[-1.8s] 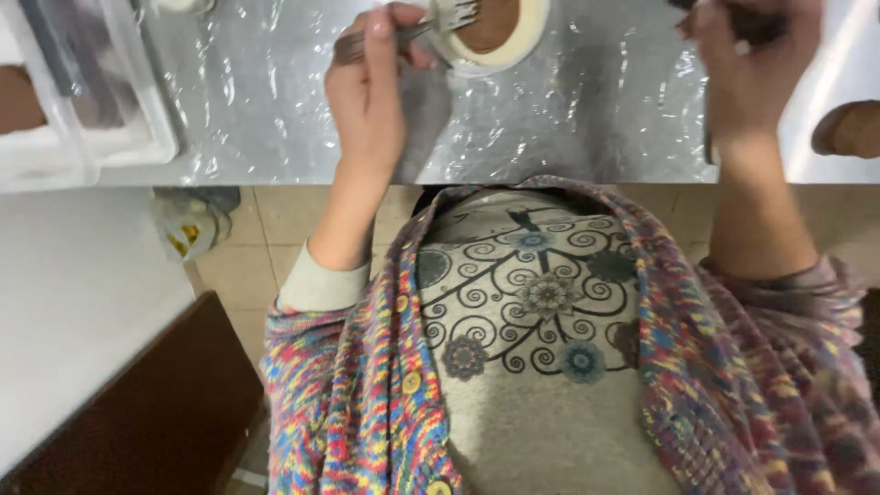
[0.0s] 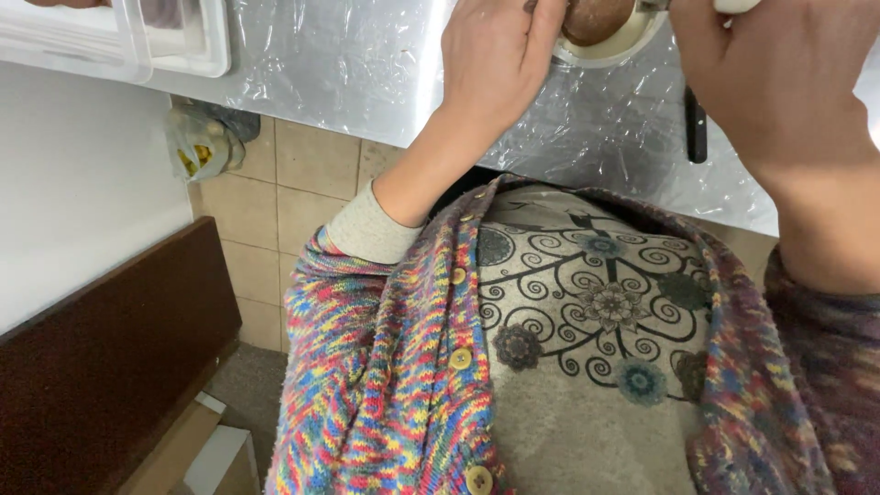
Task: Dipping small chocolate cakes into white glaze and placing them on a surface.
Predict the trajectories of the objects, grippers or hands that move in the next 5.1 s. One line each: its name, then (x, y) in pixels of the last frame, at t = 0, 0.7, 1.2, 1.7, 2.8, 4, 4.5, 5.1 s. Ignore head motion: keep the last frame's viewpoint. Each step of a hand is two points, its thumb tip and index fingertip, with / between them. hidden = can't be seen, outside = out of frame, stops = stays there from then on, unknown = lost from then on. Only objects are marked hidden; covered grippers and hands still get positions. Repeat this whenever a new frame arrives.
all-metal silver fork: (536, 4) (504, 10) (480, 15) (498, 21) (492, 20) hidden hidden hidden
white-handled offset spatula: (694, 4) hidden hidden (742, 22) (776, 32) hidden (706, 15) (707, 10)
left hand: outside/(542, 18) outside/(539, 27) (514, 0)/(519, 34) (529, 2)/(529, 34) (525, 3)/(527, 36) unknown

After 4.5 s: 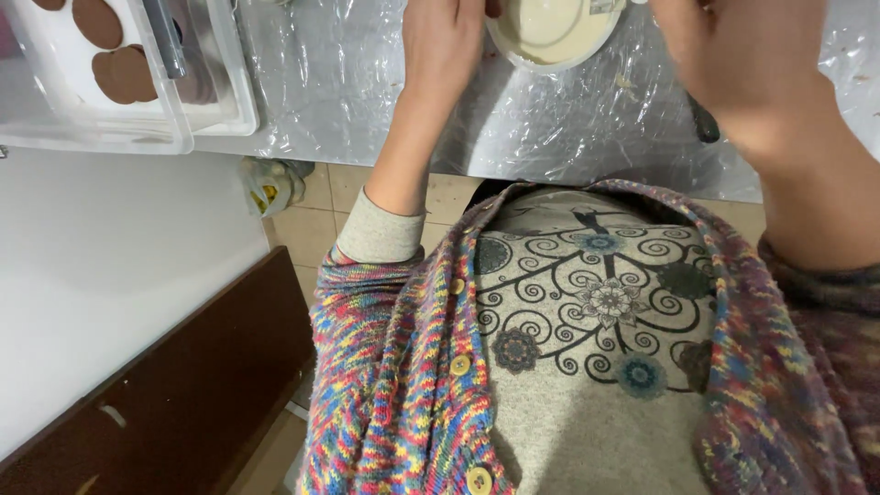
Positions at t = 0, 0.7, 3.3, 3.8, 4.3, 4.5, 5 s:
small round chocolate cake: (547, 16) (556, 21) (552, 14) (551, 5) outside outside outside
all-metal silver fork: hidden hidden (451, 11) (446, 22) (450, 4) (434, 20) (424, 27)
white-handled offset spatula: (639, 4) (627, 5) hidden hidden outside outside outside
left hand: outside/(483, 6) outside/(478, 17) outside/(467, 14) (387, 15)/(434, 21) (386, 3)/(435, 7) (376, 11)/(422, 18) (370, 24)/(414, 27)
right hand: outside/(702, 24) (628, 5)/(652, 9) unknown

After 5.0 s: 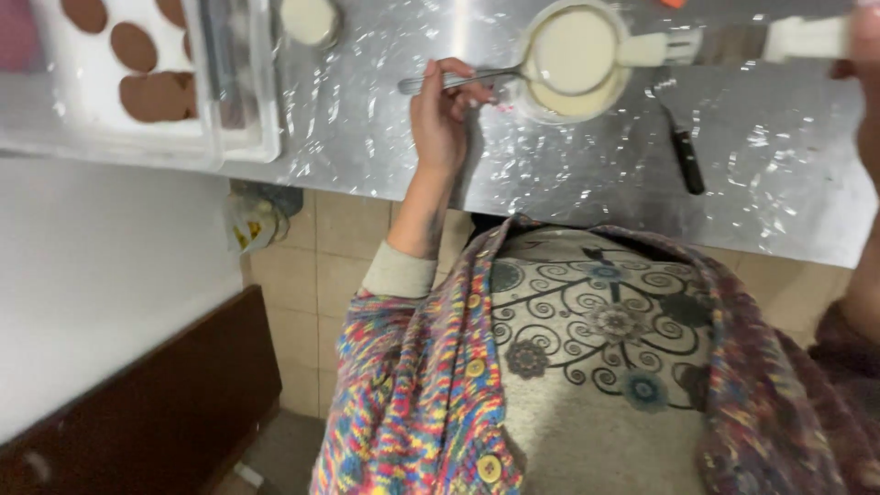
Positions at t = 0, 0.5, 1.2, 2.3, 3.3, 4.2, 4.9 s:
small round chocolate cake: (575, 51) (601, 52) (573, 52) (580, 58) stops
all-metal silver fork: (474, 77) (496, 68) (472, 64) (481, 69) stops
white-handled offset spatula: (723, 76) (728, 89) (691, 102) (785, 97) (750, 109) (706, 140) (708, 138)
left hand: (428, 67)/(465, 76) (448, 58)/(487, 69) (421, 56)/(459, 65) (433, 58)/(472, 66) stops

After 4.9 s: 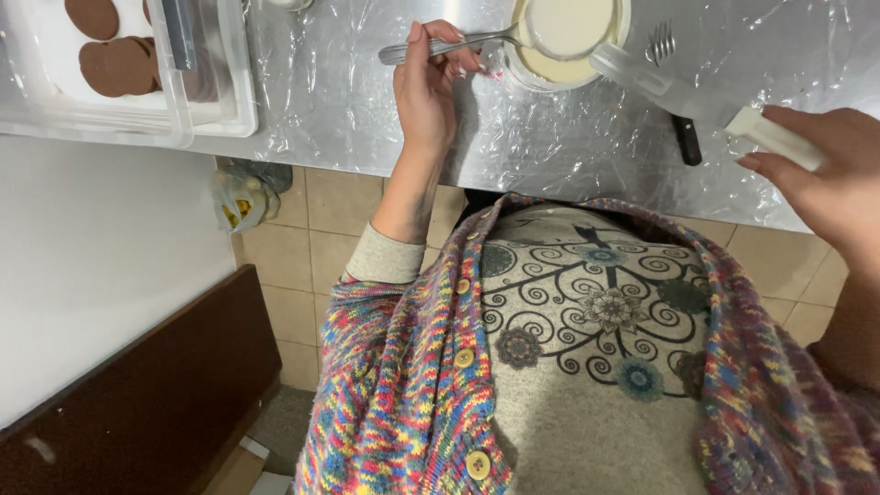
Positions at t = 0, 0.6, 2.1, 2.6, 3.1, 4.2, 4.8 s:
small round chocolate cake: (568, 22) outside (566, 6) (567, 11) (561, 6) outside (545, 7)
white-handled offset spatula: (704, 106) (704, 79) (686, 69) (725, 45) (683, 98) (654, 85) (673, 60)
left hand: (410, 31)/(454, 39) (396, 17)/(434, 27) (411, 26)/(457, 38) (408, 30)/(452, 42) (401, 28)/(439, 39) (395, 40)/(435, 45) (386, 41)/(424, 47)
right hand: (741, 156)/(775, 112) (736, 137)/(772, 87) (723, 152)/(763, 105) (745, 140)/(787, 92) (716, 156)/(743, 112) (695, 135)/(710, 94) (714, 123)/(736, 85)

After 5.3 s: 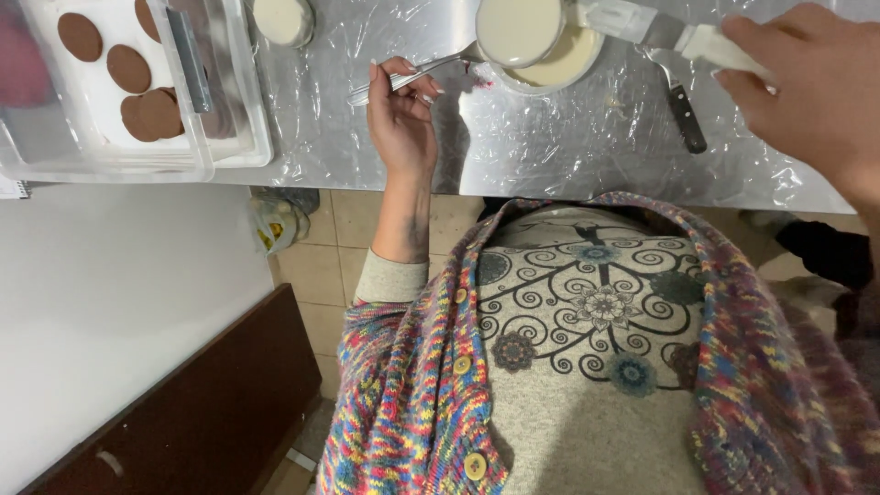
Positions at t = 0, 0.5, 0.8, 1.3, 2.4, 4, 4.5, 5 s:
small round chocolate cake: (518, 28) (516, 28) (519, 27) (519, 26) (530, 32) (526, 27) (539, 25) (541, 29)
white-handled offset spatula: (668, 33) (698, 14) (667, 40) (712, 46) (646, 56) hidden hidden (743, 43)
left hand: (370, 75)/(406, 74) (367, 76)/(406, 77) (367, 72)/(406, 75) (370, 72)/(406, 75) (379, 72)/(415, 76) (373, 70)/(411, 71) (385, 68)/(421, 69) (389, 69)/(426, 69)
right hand: (738, 69)/(746, 36) (787, 49)/(774, 18) (778, 70)/(727, 51) (816, 92)/(796, 74) (682, 109)/(685, 72) unknown

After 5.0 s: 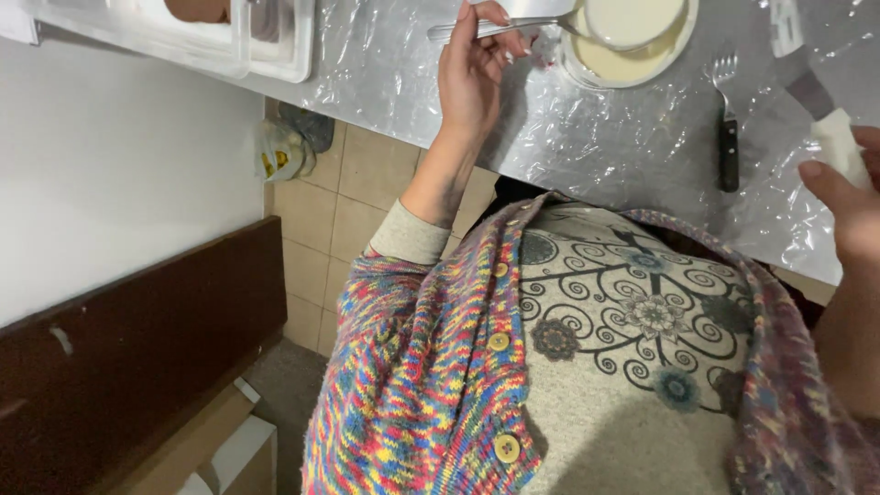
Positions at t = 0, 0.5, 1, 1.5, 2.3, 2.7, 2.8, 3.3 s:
small round chocolate cake: (634, 15) (618, 18) (613, 19) (595, 21) (541, 9) (567, 46) (575, 61) (580, 105)
all-metal silver fork: (516, 23) (514, 30) (509, 35) (493, 27) outside outside (490, 8) (496, 60)
white-handled offset spatula: (810, 94) (784, 95) (777, 101) (752, 110) (766, 135) (766, 139) (764, 135) (793, 128)
left hand: (462, 12)/(501, 24) (456, 17)/(492, 30) (452, 21)/(488, 34) (431, 6)/(462, 25) outside outside outside (457, 21)/(477, 54)
right hand: (809, 173)/(843, 145) (792, 171)/(833, 143) (786, 176)/(822, 146) (765, 185)/(795, 163) (778, 201)/(806, 176) (776, 207)/(794, 188) (779, 205)/(796, 184) (811, 198)/(837, 171)

